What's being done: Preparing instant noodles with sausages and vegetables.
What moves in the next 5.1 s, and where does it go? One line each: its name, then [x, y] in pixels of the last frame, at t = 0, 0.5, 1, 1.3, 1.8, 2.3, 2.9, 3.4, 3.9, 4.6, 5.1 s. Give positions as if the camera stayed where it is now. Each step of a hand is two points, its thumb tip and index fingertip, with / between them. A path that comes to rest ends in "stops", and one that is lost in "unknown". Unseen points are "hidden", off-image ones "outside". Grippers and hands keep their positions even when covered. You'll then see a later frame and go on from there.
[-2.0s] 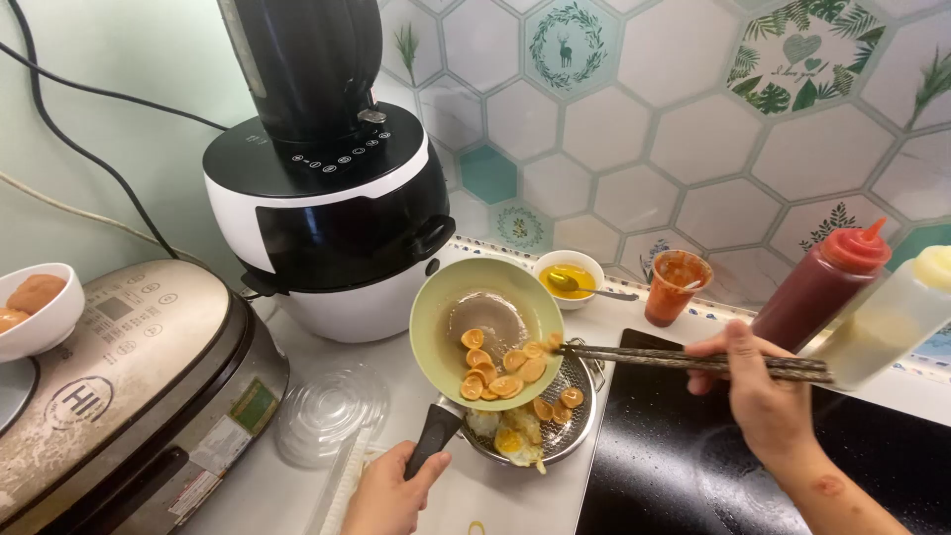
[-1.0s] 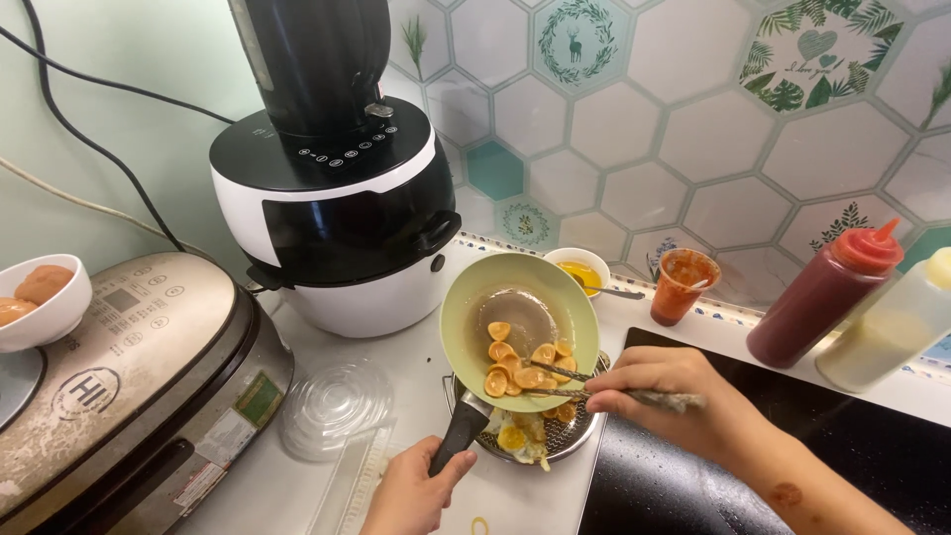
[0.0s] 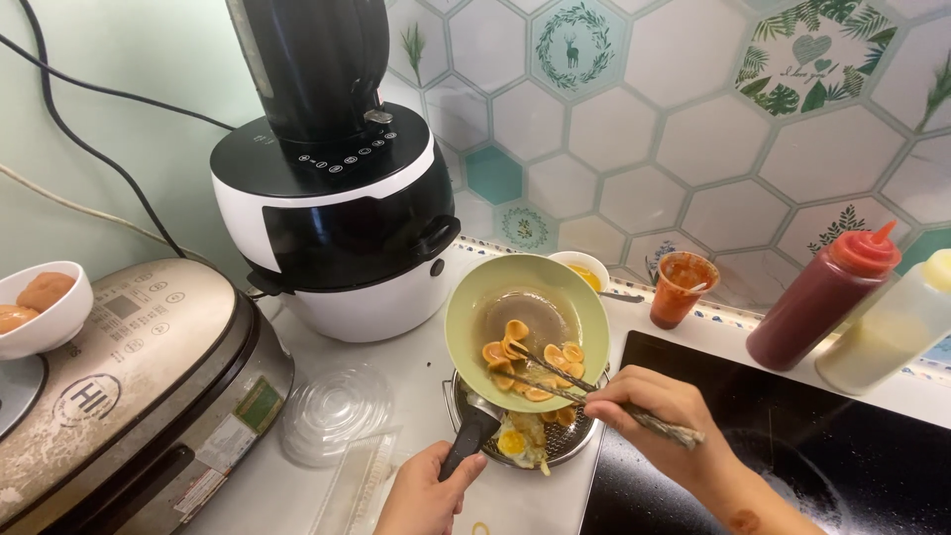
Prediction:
green frying pan: [528, 331] [506, 326] [473, 321] [479, 320] [497, 326] [527, 331] [491, 323] [497, 324] [509, 333] stops
pair of dark chopsticks: [602, 400] [658, 368] [650, 391] [637, 431] [717, 378] [624, 401] [722, 390] [666, 382] [646, 365] [650, 369] [643, 352]
fried sausage slices: [530, 364] [523, 361] [487, 357] [497, 358] [513, 368] [542, 372] [505, 367] [509, 370] [527, 376] stops
left hand: [482, 459]/[466, 482] [464, 447]/[447, 471] [435, 446]/[423, 470] [441, 444]/[427, 471] [457, 449]/[439, 475] [485, 455]/[470, 480] [451, 445]/[434, 470] [454, 447]/[435, 474] [461, 456]/[445, 478] stops
right hand: [591, 410]/[593, 401] [687, 349]/[660, 364] [658, 394]/[649, 385] [630, 441]/[624, 432] [729, 369]/[710, 368] [615, 403]/[621, 402] [751, 360]/[715, 379] [670, 392]/[660, 368] [650, 346]/[644, 360] [648, 372]/[636, 356] [646, 342]/[640, 345]

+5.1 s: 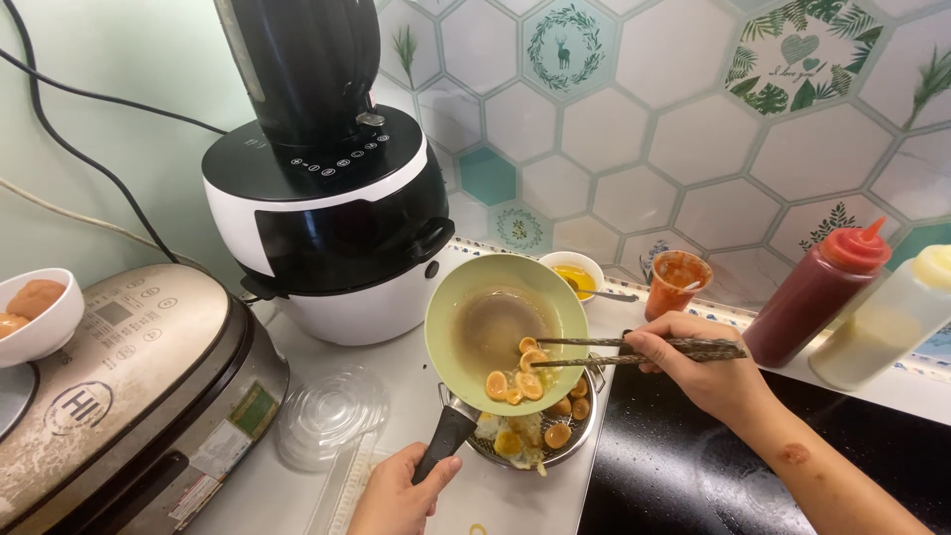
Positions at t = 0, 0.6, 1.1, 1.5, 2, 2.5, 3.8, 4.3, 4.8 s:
green frying pan: [507, 334] [509, 336] [471, 328] [492, 331] [507, 332] [505, 335] [505, 332] [502, 331] [481, 327]
pair of dark chopsticks: [636, 351] [633, 344] [668, 385] [663, 372] [626, 395] [618, 392] [634, 393] [639, 382] [681, 396]
fried sausage slices: [519, 377] [521, 379] [556, 389] [560, 405] stops
left hand: [457, 461]/[445, 480] [457, 461]/[440, 481] [427, 451]/[409, 478] [445, 454]/[424, 481] [461, 457]/[441, 484] [458, 460]/[441, 484] [462, 457]/[446, 481] [459, 455]/[443, 479] [443, 449]/[423, 478]
right hand: [638, 341]/[633, 344] [652, 316]/[639, 337] [698, 360]/[677, 378] [677, 373]/[663, 354] [627, 400]/[615, 383] [610, 401]/[610, 393] [641, 381]/[632, 390] [662, 357]/[640, 376] [702, 381]/[685, 388]

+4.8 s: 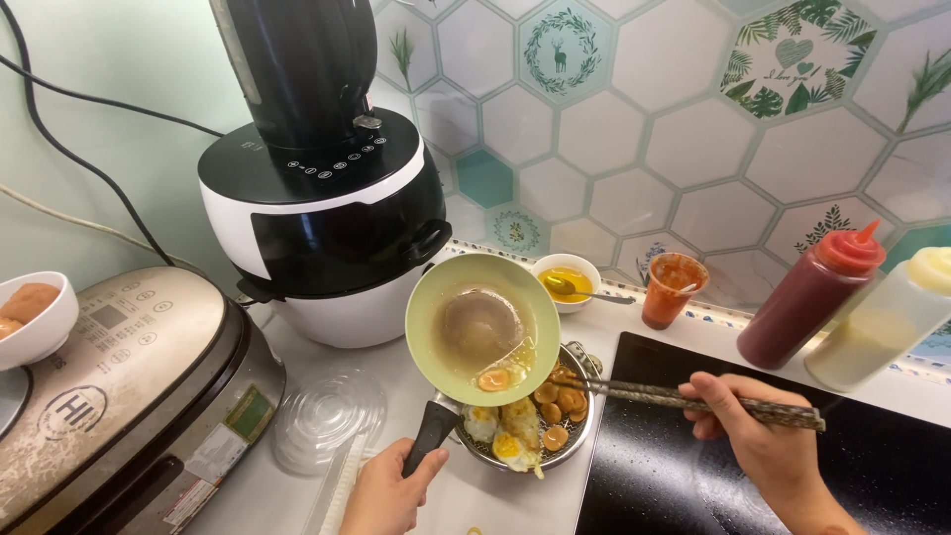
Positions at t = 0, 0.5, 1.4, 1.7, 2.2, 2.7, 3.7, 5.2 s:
green frying pan: [483, 328] [502, 321] [532, 262] [545, 226] [531, 195] [551, 214] [619, 233] [624, 224]
pair of dark chopsticks: [684, 398] [649, 374] [721, 392] [667, 363] [574, 313] [600, 349] [774, 388] [612, 340]
small white bowl of oil: [566, 282] [566, 282] [566, 282] [566, 282] [586, 281] [581, 310] stops
metal spoon: [587, 293] [587, 293] [587, 293] [587, 293] [597, 305] [605, 316] stops
left hand: [445, 451]/[425, 479] [460, 442]/[440, 469] [476, 379]/[465, 401] [486, 344]/[476, 365] [477, 321]/[466, 340] [491, 329]/[476, 345] [488, 332]/[477, 317] [489, 322]/[473, 311]
right hand: [705, 384]/[688, 391] [682, 348]/[653, 365] [746, 369]/[719, 382] [649, 362]/[638, 342] [580, 311]/[580, 305] [595, 344]/[594, 333] [824, 340]/[773, 360] [621, 343]/[613, 335]

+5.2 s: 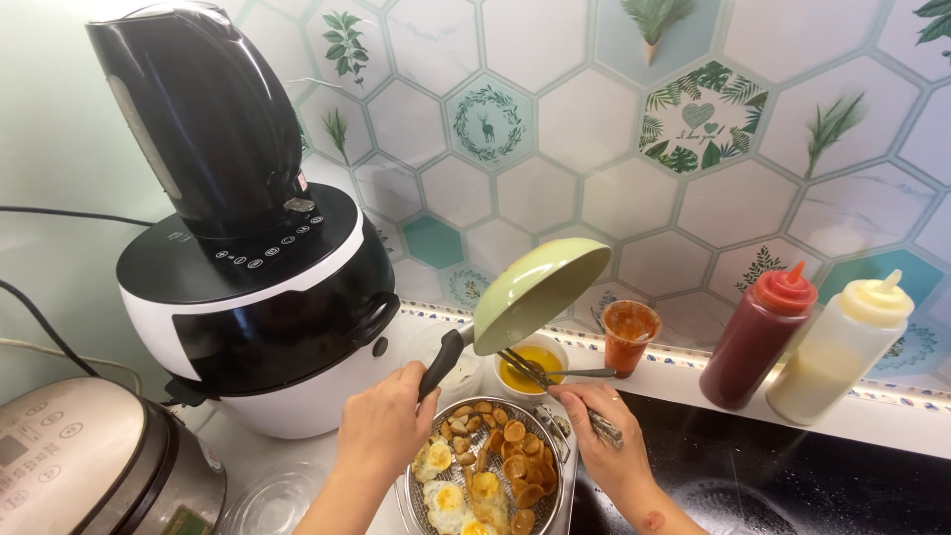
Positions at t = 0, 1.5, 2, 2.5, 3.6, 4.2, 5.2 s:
green frying pan: [541, 293] [707, 459] [723, 518] [728, 505] stops
pair of dark chopsticks: [562, 394] hidden outside outside stops
left hand: [435, 392]/[418, 383] [579, 521]/outside outside unknown

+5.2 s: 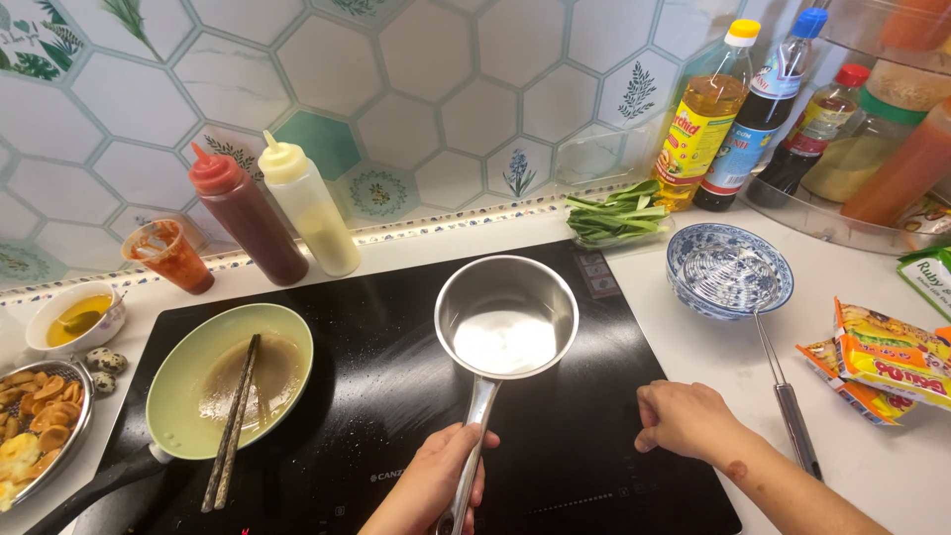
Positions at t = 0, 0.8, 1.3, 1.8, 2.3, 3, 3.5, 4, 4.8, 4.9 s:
blue patterned bowl: [728, 270] [728, 270] [728, 270] [728, 270] [728, 270] [728, 270] [728, 270] [735, 258] [752, 247] [752, 247]
wire skimmer with steel handle: [771, 354] [771, 354] [771, 354] [771, 354] [771, 354] [771, 354] [771, 354] [777, 336] [806, 352] [806, 352]
yellow-orange instant noodle packet: [895, 352] [895, 352] [895, 352] [895, 352] [895, 352] [895, 352] [909, 359] [903, 368] [856, 282] [825, 286]
right hand: [642, 450]/[659, 429] [604, 504]/[626, 475] [621, 457]/[641, 450] [596, 492]/[617, 475] [621, 498]/[639, 470] [672, 362]/[686, 361] [809, 345]/[846, 312] [814, 345]/[836, 322] [824, 228]/[811, 244] [794, 236]/[781, 248]

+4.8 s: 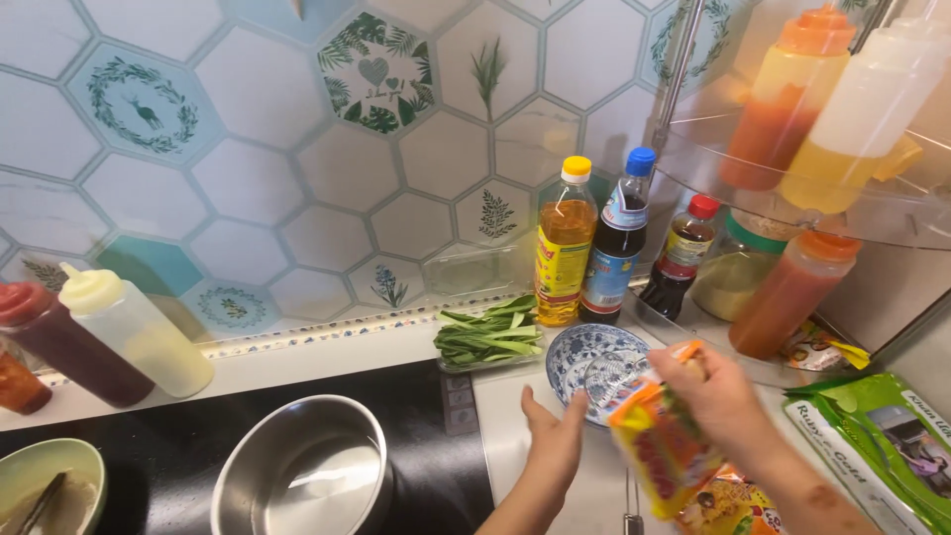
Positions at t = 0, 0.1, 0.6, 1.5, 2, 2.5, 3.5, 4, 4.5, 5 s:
yellow-orange instant noodle packet: [666, 437] [628, 443] [533, 492] [546, 484] [538, 505] outside [535, 490] [538, 494] [540, 517] [541, 502]
left hand: [582, 402]/[528, 396] [567, 403]/[537, 384] [520, 441]/[522, 435] [548, 432]/[539, 439] [531, 432]/[556, 435] [557, 476]/[570, 475] [548, 462]/[541, 447] [551, 454]/[548, 453] [561, 462]/[553, 460] [559, 460]/[553, 457]
right hand: [659, 360]/[657, 372] [626, 369]/[625, 377] [553, 441]/[541, 422] [566, 442]/[564, 436] [571, 444]/[558, 441] [570, 473]/[560, 473] [567, 471]/[573, 460] [566, 468]/[561, 449] [577, 480]/[584, 474] [567, 472]/[571, 458]

